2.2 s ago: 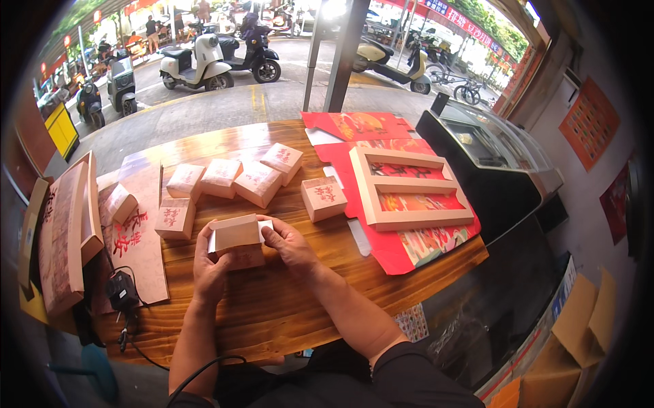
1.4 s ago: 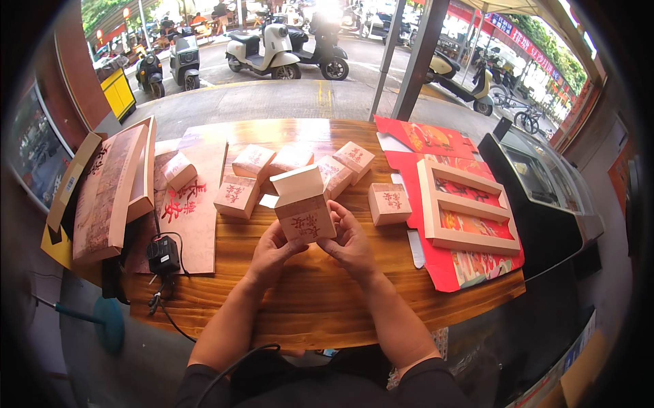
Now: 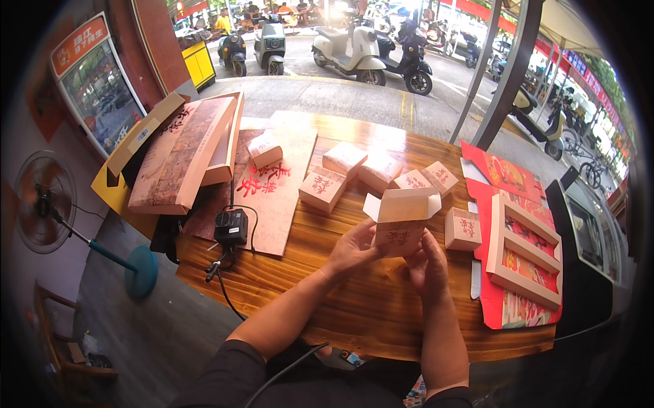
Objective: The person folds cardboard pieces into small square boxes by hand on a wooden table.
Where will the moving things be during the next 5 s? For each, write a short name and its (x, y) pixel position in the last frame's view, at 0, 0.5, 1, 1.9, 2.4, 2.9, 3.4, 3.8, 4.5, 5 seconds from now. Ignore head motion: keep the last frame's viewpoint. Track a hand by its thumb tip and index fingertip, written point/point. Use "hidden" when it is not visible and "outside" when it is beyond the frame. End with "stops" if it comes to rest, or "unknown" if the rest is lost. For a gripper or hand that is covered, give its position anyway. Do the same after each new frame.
small tan cardboard box with red characters: (401, 224) (388, 225) (392, 226) (395, 243) (391, 224) (392, 233) (391, 238) (386, 247) (382, 255) (383, 258)
left hand: (387, 247)/(389, 221) (379, 238)/(382, 219) (376, 236)/(387, 236) (378, 241)/(374, 226) (363, 224)/(362, 217) (370, 229)/(373, 209) (372, 233)/(378, 212) (370, 233)/(376, 229) (372, 230)/(372, 216) (373, 241)/(376, 227)
right hand: (426, 235)/(411, 219) (411, 237)/(410, 230) (409, 239)/(421, 224) (426, 231)/(412, 219) (428, 234)/(419, 219) (417, 237)/(415, 217) (410, 247)/(418, 214) (406, 248)/(408, 227) (404, 247)/(411, 230) (407, 248)/(410, 239)

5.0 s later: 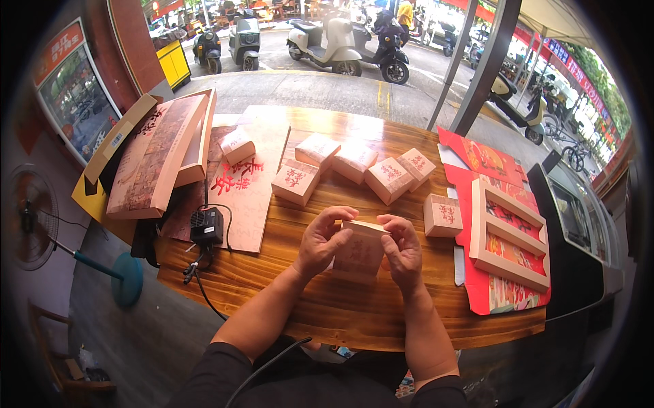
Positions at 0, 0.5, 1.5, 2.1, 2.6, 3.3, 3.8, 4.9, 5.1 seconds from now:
left hand: (348, 232)/(350, 218) (350, 237)/(350, 216) (352, 234)/(350, 232) (356, 240)/(352, 235) (351, 231)/(346, 228) (350, 228)/(351, 220) (353, 231)/(355, 230) (333, 211)/(344, 213) (331, 209)/(345, 211)
right hand: (383, 237)/(386, 228) (386, 238)/(389, 233) (388, 236)/(386, 232) (390, 234)/(389, 230) (378, 239)/(380, 235) (377, 238)/(379, 235) (384, 235)/(383, 233) (367, 245)/(370, 217) (363, 250)/(370, 221)

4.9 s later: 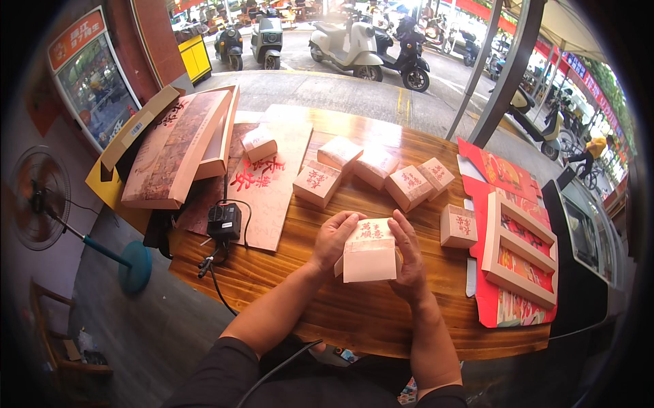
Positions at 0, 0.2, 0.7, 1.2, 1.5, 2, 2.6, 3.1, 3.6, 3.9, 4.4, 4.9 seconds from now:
small tan cardboard box with red characters: (369, 249) (370, 248) (386, 233) (383, 230) (385, 231) (381, 232) (382, 238) (367, 238) (364, 237) (369, 236) stops
left hand: (353, 215)/(363, 217) (351, 213)/(364, 215) (362, 226)/(368, 205) (364, 222)/(365, 204) (366, 223)/(366, 205) (369, 227)/(361, 208) (368, 226)/(360, 221) (352, 217)/(347, 221) (348, 212)/(344, 221) (354, 214)/(348, 222) (358, 224)/(361, 225) (353, 226)/(360, 224)
right hand: (384, 251)/(389, 223) (380, 255)/(389, 228) (383, 247)/(391, 230) (386, 244)/(393, 225) (386, 247)/(395, 226) (395, 241)/(407, 222) (394, 242)/(406, 228) (381, 255)/(394, 234) (375, 259)/(388, 237) (375, 259)/(392, 227) (374, 256)/(395, 220) (386, 248)/(394, 223)

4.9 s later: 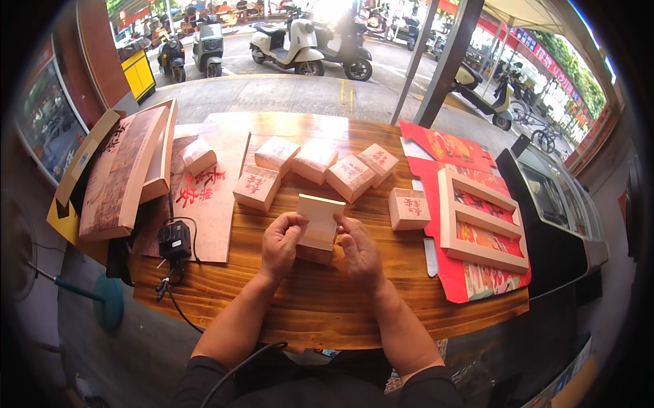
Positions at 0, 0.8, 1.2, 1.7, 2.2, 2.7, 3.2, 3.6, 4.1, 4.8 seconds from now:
left hand: (297, 225)/(304, 222) (291, 226)/(295, 217) (292, 234)/(298, 219) (304, 239)/(303, 223) (304, 238)/(304, 228) (308, 237)/(307, 221) (312, 238)/(311, 220) (313, 239)/(314, 219) (318, 233)/(317, 213) (311, 225)/(302, 203)
right hand: (333, 242)/(337, 216) (333, 239)/(335, 221) (338, 239)/(332, 229) (344, 233)/(336, 222) (331, 240)/(333, 226) (332, 240)/(331, 228) (330, 244)/(330, 230) (329, 244)/(332, 224) (325, 255)/(340, 212) (334, 242)/(349, 207)

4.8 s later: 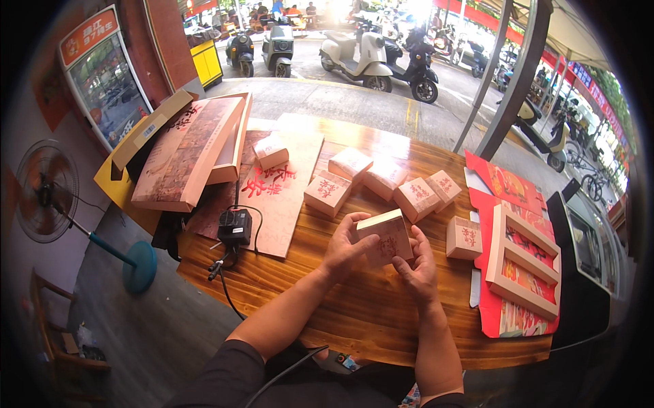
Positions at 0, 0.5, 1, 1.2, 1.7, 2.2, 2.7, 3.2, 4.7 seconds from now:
small tan cardboard box with red characters: (384, 239) (385, 236) (384, 229) (384, 228) (388, 229) (386, 225) (388, 227) (389, 240) (392, 241)
left hand: (376, 238)/(370, 215) (375, 239)/(369, 217) (371, 233)/(369, 213) (366, 229)/(369, 210) (362, 226)/(369, 211) (363, 227)/(361, 209) (373, 239)/(365, 210) (384, 255)/(381, 222) (359, 229)/(371, 214)
right hand: (393, 258)/(411, 228) (390, 258)/(402, 228) (392, 255)/(405, 227) (393, 255)/(405, 233) (399, 251)/(413, 241) (413, 244)/(421, 234) (408, 246)/(420, 235) (404, 256)/(424, 227) (412, 250)/(414, 229)

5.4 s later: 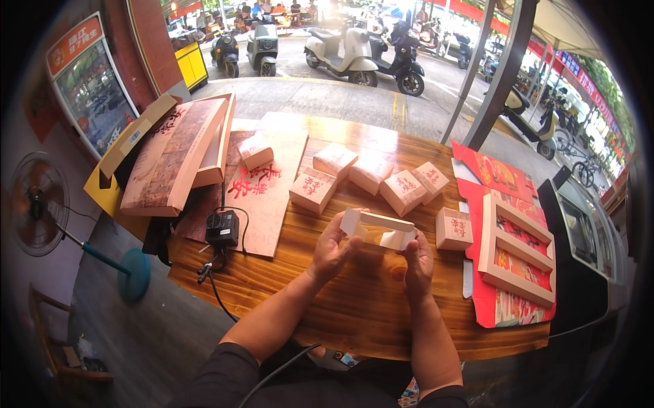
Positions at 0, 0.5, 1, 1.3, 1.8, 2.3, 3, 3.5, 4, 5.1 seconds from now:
small tan cardboard box with red characters: (376, 236) (372, 236) (370, 244) (369, 247) (367, 248) (368, 251) (374, 257) (375, 258) (371, 263) (371, 267)
left hand: (359, 238)/(361, 211) (357, 232)/(362, 216) (357, 234)/(355, 206) (359, 238)/(355, 204) (357, 231)/(350, 207) (362, 236)/(362, 213) (367, 244)/(367, 215) (369, 245)/(376, 230) (366, 239)/(367, 240) (363, 238)/(363, 244)
right hand: (412, 242)/(402, 227) (404, 250)/(398, 227) (390, 247)/(407, 222) (390, 248)/(402, 219) (386, 252)/(401, 221) (384, 258)/(396, 223) (387, 257)/(396, 224) (385, 256)/(399, 222) (390, 248)/(386, 238) (401, 249)/(397, 243)

